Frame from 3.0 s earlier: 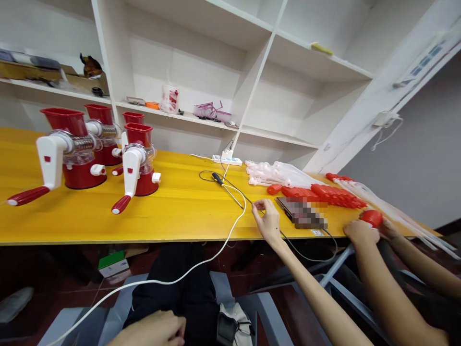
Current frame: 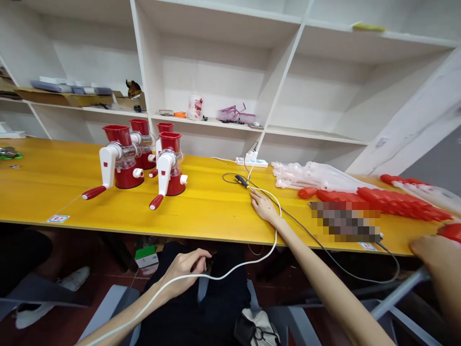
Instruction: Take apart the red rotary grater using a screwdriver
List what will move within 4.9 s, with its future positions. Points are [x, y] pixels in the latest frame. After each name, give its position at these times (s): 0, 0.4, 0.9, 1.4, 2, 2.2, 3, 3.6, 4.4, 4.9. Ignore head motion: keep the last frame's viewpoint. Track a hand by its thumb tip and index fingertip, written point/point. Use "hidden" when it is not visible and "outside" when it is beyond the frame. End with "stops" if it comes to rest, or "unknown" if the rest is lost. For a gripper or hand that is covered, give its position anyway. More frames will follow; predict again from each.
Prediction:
grater body with red base and clear housing: [174, 175] [174, 175] [174, 175] [173, 173] [209, 187] [212, 190] [216, 197] stops
white crank handle with red grip: [163, 180] [163, 180] [163, 180] [165, 178] [205, 196] [216, 201] [219, 213] stops
red food pusher: [170, 141] [170, 141] [170, 141] [171, 140] [212, 151] [217, 153] [221, 161] stops
metal grating drum: [172, 160] [172, 160] [172, 160] [173, 158] [210, 169] [215, 171] [219, 179] stops
left hand: [202, 257]/[209, 257] [153, 193]/[150, 190] [157, 187]/[159, 189] [183, 189]/[171, 176] [211, 204]/[201, 192] [214, 206]/[206, 193] [215, 217]/[207, 203] stops
right hand: [248, 201]/[249, 194] [254, 201]/[259, 196] [255, 201]/[261, 196] [254, 199]/[259, 194] [250, 192]/[253, 184] [239, 190]/[237, 179] [225, 201]/[222, 196] [226, 200]/[225, 200] stops

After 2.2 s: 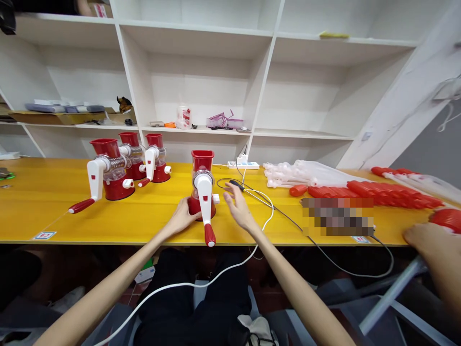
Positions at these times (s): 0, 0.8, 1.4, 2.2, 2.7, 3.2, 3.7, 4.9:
white crank handle with red grip: [205, 207] [208, 219] stops
left hand: [204, 212]/[196, 200] [204, 223]/[197, 210] [205, 223]/[196, 211] [205, 223]/[197, 211] [205, 224]/[197, 210] [204, 221]/[199, 207] [205, 221]/[199, 207] [200, 222]/[199, 210]
right hand: [225, 194]/[224, 184] [213, 206]/[211, 201] [214, 205]/[215, 205] [214, 205]/[215, 205] [216, 204]/[216, 204] [216, 204]/[216, 204] [227, 199]/[226, 201] [204, 205]/[200, 214]

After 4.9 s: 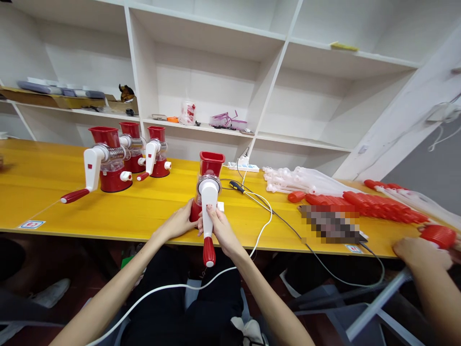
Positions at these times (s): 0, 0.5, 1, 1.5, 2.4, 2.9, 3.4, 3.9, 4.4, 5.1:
red food pusher: [211, 163] [211, 164] [211, 163] [212, 164] [212, 163] [217, 165] [214, 162] [215, 154] [196, 173] [174, 193]
left hand: [199, 221]/[199, 208] [198, 218]/[198, 207] [199, 221]/[199, 206] [200, 221]/[199, 207] [195, 181]/[192, 175] [224, 162]/[218, 156] [221, 161]/[217, 156] [222, 152]/[218, 149] unknown

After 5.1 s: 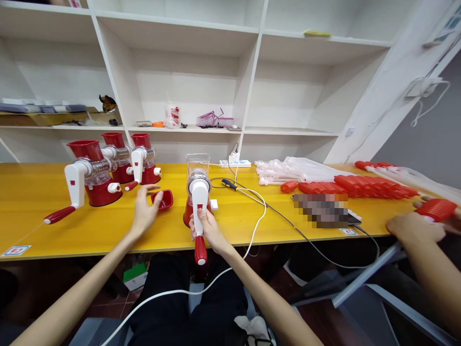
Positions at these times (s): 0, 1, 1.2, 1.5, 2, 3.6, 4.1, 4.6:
white crank handle with red grip: [200, 214] [207, 216] [207, 216] [207, 216] [205, 218] [198, 233] [189, 239] [233, 209]
red food pusher: [163, 200] [155, 207] stops
left hand: [166, 194]/[162, 189] [196, 215]/[192, 202] [198, 216]/[192, 199] [204, 208]/[198, 198] [202, 210]/[197, 197] unknown
right hand: [199, 209]/[194, 216] [201, 206]/[199, 213] [202, 205]/[200, 212] [202, 204]/[200, 212] [202, 206]/[201, 213] [191, 225]/[191, 229] [178, 235]/[179, 235] [230, 206]/[218, 211]

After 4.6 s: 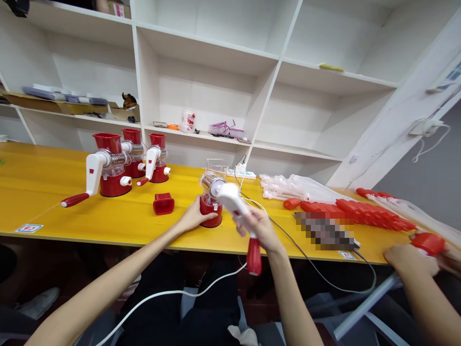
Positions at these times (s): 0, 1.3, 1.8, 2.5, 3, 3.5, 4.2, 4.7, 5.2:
red food pusher: [164, 204] [164, 204] [164, 204] [164, 204] [164, 204] [164, 204] [164, 204] [159, 199] [186, 176]
metal grating drum: hidden [210, 184] [200, 178] [190, 192] [188, 192] stops
right hand: [242, 211]/[228, 216] [225, 206]/[222, 190] [219, 208]/[221, 190] [219, 209]/[222, 190] [218, 210]/[222, 191] [218, 210]/[227, 189] [217, 211]/[226, 191] stops

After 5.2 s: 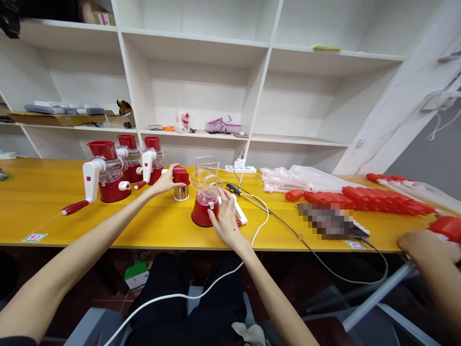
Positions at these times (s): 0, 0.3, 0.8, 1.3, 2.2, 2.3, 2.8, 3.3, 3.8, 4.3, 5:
grater body with red base and clear housing: [206, 198] [206, 198] [206, 198] [206, 198] [192, 191] stops
white crank handle with red grip: [241, 214] [241, 214] [235, 211] [250, 194] [196, 226] [187, 215] [191, 223] [189, 222] [183, 224] [177, 224] [179, 226]
left hand: [186, 184]/[181, 165] [181, 182]/[170, 165] [187, 203]/[182, 198] [204, 217]/[194, 202] [182, 221]/[184, 207] [168, 213]/[174, 198] [174, 206]/[173, 202] [175, 204]/[173, 204] [175, 201]/[171, 205] [175, 201]/[170, 205] [173, 203]/[170, 208]
right hand: [212, 209]/[218, 189] [222, 202]/[228, 186] [231, 214]/[237, 210] [245, 194]/[249, 195] [202, 247]/[201, 226] [209, 245]/[202, 232] [192, 239]/[202, 243] [191, 238]/[203, 241] [180, 237]/[192, 227] [186, 242]/[178, 213] [191, 245]/[184, 211]

